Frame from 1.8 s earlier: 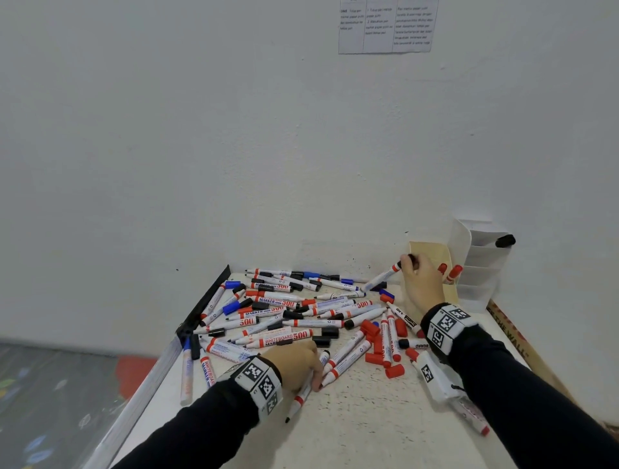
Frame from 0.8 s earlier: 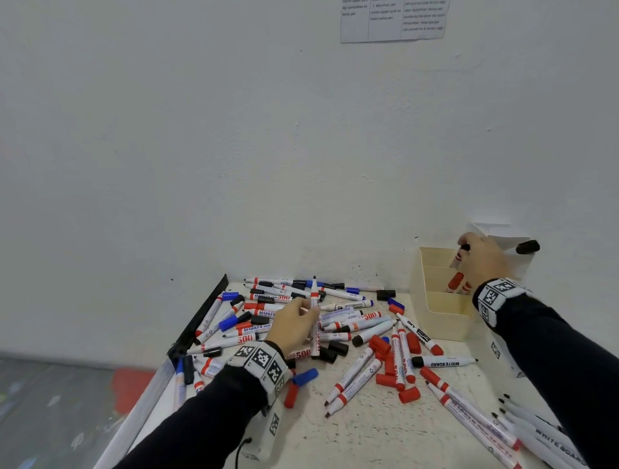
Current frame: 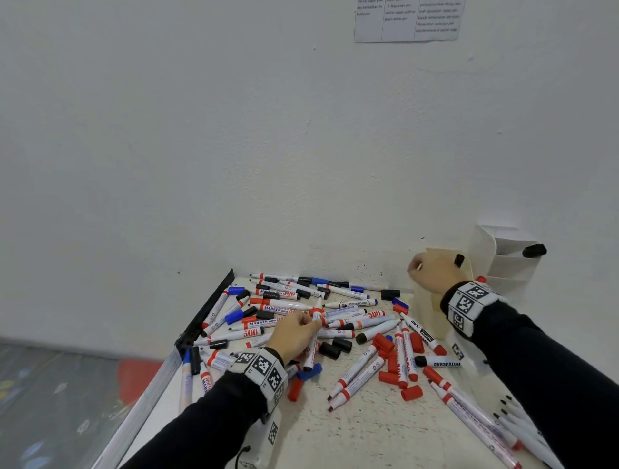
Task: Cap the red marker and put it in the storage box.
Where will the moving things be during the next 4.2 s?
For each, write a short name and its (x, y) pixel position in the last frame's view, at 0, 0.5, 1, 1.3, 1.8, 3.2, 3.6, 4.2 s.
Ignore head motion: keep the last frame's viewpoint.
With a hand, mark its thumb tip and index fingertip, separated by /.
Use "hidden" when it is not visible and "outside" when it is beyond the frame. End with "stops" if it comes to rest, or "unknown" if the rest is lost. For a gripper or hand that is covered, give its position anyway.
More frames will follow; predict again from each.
black whiteboard marker: (313, 335) (310, 355) (312, 359) (311, 359) (311, 359) (333, 333) (332, 332) (338, 327)
left hand: (320, 317)/(317, 324) (318, 331)/(311, 337) (319, 333)/(315, 337) (319, 334)/(315, 340) (320, 335)/(315, 344) (330, 333)/(334, 329) (340, 336)/(336, 325) (340, 325)/(341, 340)
right hand: (413, 266)/(411, 270) (407, 354)/(399, 347) (390, 308)/(387, 299) (374, 303)/(378, 294) (373, 296)/(377, 296) (355, 309)/(342, 301) (345, 297)/(356, 322) (351, 298)/(356, 322)

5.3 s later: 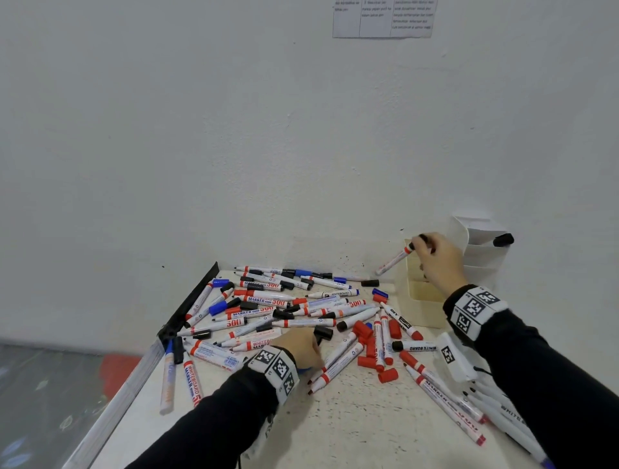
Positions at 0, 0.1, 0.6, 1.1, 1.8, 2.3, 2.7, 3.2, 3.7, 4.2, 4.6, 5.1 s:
black whiteboard marker: (399, 257) (417, 242) (439, 245) (431, 250) stops
black marker cap: (419, 241) (435, 231) (447, 234) (433, 246) (433, 249) stops
red whiteboard marker: (336, 354) (336, 354) (338, 350) (335, 317) (302, 297) (303, 336) (307, 355) (310, 364) (335, 345) (343, 347) (348, 343) (354, 352)
red marker cap: (388, 375) (388, 375) (388, 375) (388, 375) (388, 375) (388, 375) (384, 374) (371, 349) (358, 324) (358, 336) (364, 333) (364, 336)
left hand: (323, 361)/(317, 359) (325, 361)/(317, 361) (331, 360)/(316, 362) (322, 306)/(319, 306) (297, 267)/(296, 259) (313, 309)/(315, 304) (318, 332)/(316, 320) (322, 333)/(325, 329) (342, 352)/(340, 333) (343, 348)/(344, 344) (351, 344)/(351, 338) (352, 340)/(359, 360)
right hand: (415, 236)/(413, 240) (431, 228)/(429, 227) (445, 235)/(447, 231) (440, 248)/(434, 243) (426, 249)/(432, 254) (384, 269)/(383, 270) (391, 385)/(385, 368) (375, 347)/(381, 347) (364, 320)/(351, 317) (360, 323)/(352, 329) (367, 309)/(372, 337) (368, 310)/(371, 339)

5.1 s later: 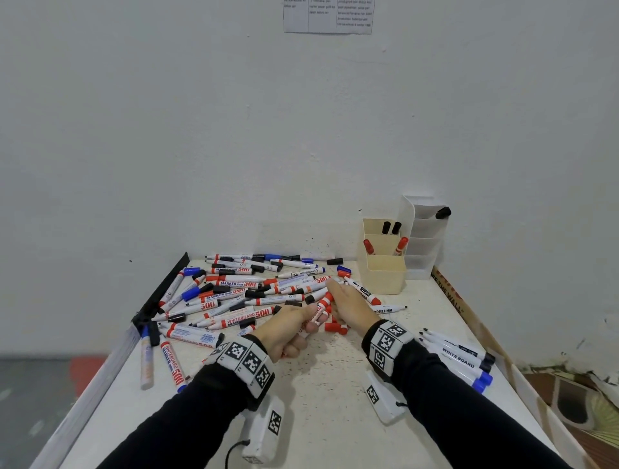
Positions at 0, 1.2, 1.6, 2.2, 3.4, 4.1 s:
red whiteboard marker: (317, 314) (374, 237) (393, 239) (390, 241) stops
red whiteboard marker: hidden (309, 318) (299, 303) (295, 310) (289, 308) (305, 305)
red marker cap: (326, 300) (392, 225) (402, 228) (393, 235) (391, 240) (391, 240)
red marker cap: hidden (332, 326) (332, 326) (332, 326) (325, 324) (320, 287)
left hand: (316, 304)/(322, 320) (294, 321)/(289, 324) (288, 278)/(287, 280) (283, 270)/(289, 274) (294, 303)/(294, 294) (303, 311)/(304, 305)
right hand: (329, 279)/(332, 302) (390, 223)/(387, 226) (401, 227)/(399, 230) (393, 239)/(389, 235) (325, 330)/(326, 321) (318, 292)/(310, 286)

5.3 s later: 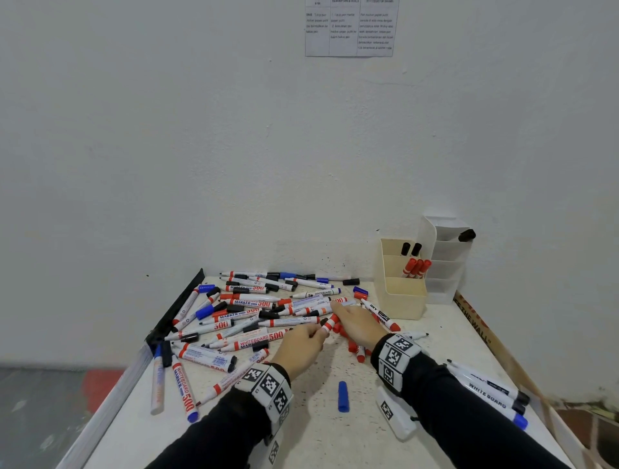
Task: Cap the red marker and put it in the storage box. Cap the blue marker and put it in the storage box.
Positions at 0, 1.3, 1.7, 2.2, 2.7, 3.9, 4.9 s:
red whiteboard marker: (326, 330) (362, 326) (367, 327) (409, 264) (416, 254) (414, 261) (405, 269)
red marker cap: (334, 320) (373, 318) (402, 289) (435, 254) (425, 242) hidden (407, 265)
blue marker cap: (343, 396) (343, 396) (343, 396) (399, 380) (387, 372) (344, 331) (283, 316)
left hand: (325, 325)/(329, 339) (371, 324)/(365, 342) (374, 322)/(371, 343) (392, 380)/(403, 370) (387, 370)/(387, 361) (352, 331)/(351, 325) (290, 317)/(288, 310)
right hand: (331, 299)/(337, 325) (370, 298)/(377, 324) (373, 303)/(382, 325) (430, 251)/(428, 257) (422, 244)/(420, 234) (416, 255)/(416, 254) (355, 261)/(353, 260)

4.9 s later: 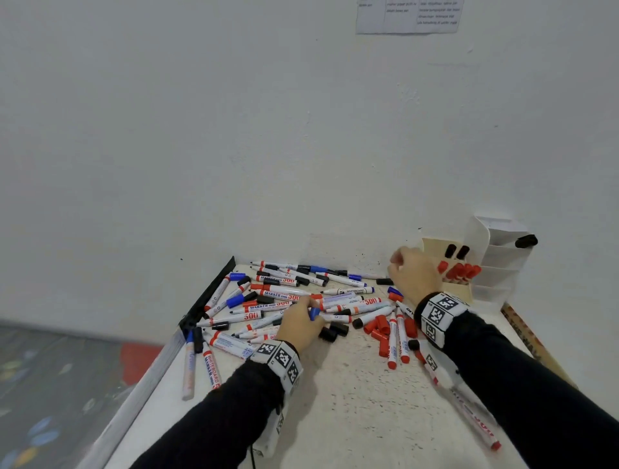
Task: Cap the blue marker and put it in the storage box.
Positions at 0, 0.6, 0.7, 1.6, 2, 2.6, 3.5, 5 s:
blue marker cap: (314, 313) (185, 317) (183, 320) (206, 327) (237, 327) (246, 336) (262, 323) (479, 288)
blue marker with faded label: (189, 366) (215, 358) (217, 354) (234, 319) (270, 316) (272, 331) (279, 321) (476, 292)
blue whiteboard marker with red label: (212, 367) (212, 367) (212, 367) (212, 367) (212, 367) (212, 367) (212, 367) (239, 314)
left hand: (322, 315)/(320, 308) (183, 323)/(188, 316) (180, 325)/(188, 317) (207, 327)/(209, 316) (232, 326)/(238, 315) (243, 317)/(258, 326) (251, 304)/(258, 314) (244, 310)/(234, 306)
right hand: (395, 262)/(392, 260) (210, 363)/(191, 363) (195, 369)/(184, 365) (250, 304)/(258, 306) (276, 312)/(284, 314) (273, 330)/(273, 327) (278, 321)/(275, 321) (471, 289)/(476, 286)

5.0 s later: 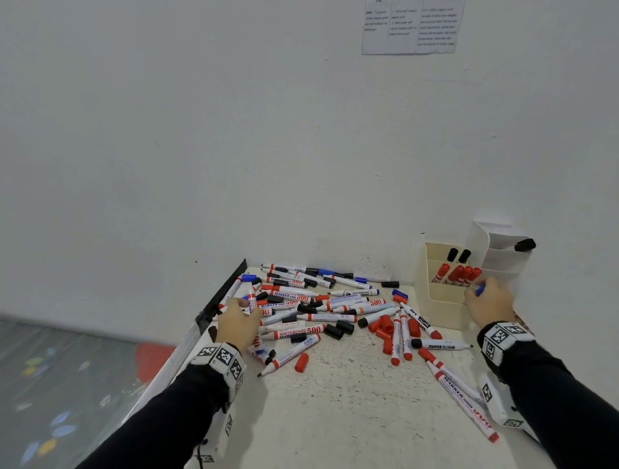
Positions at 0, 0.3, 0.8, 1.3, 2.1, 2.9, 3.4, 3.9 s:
blue whiteboard marker with red label: (253, 308) (264, 321) (271, 312) (292, 295) (295, 292) (325, 280) (350, 296) (369, 299)
blue marker cap: (399, 294) (399, 294) (399, 294) hidden hidden (369, 266) (363, 292) (382, 296)
left hand: (257, 307)/(248, 303) (266, 307)/(258, 304) (272, 301)/(265, 298) (296, 287)/(290, 283) (302, 287)/(296, 283) (322, 292)/(324, 288) (341, 304)/(346, 300) (361, 304)/(362, 300)
right hand: (472, 291)/(477, 288) (478, 289)/(475, 288) (432, 264)/(426, 263) (367, 280)/(366, 269) (353, 284)/(363, 290) (366, 268)/(360, 261) (369, 292)/(357, 286) (380, 276)/(386, 302)

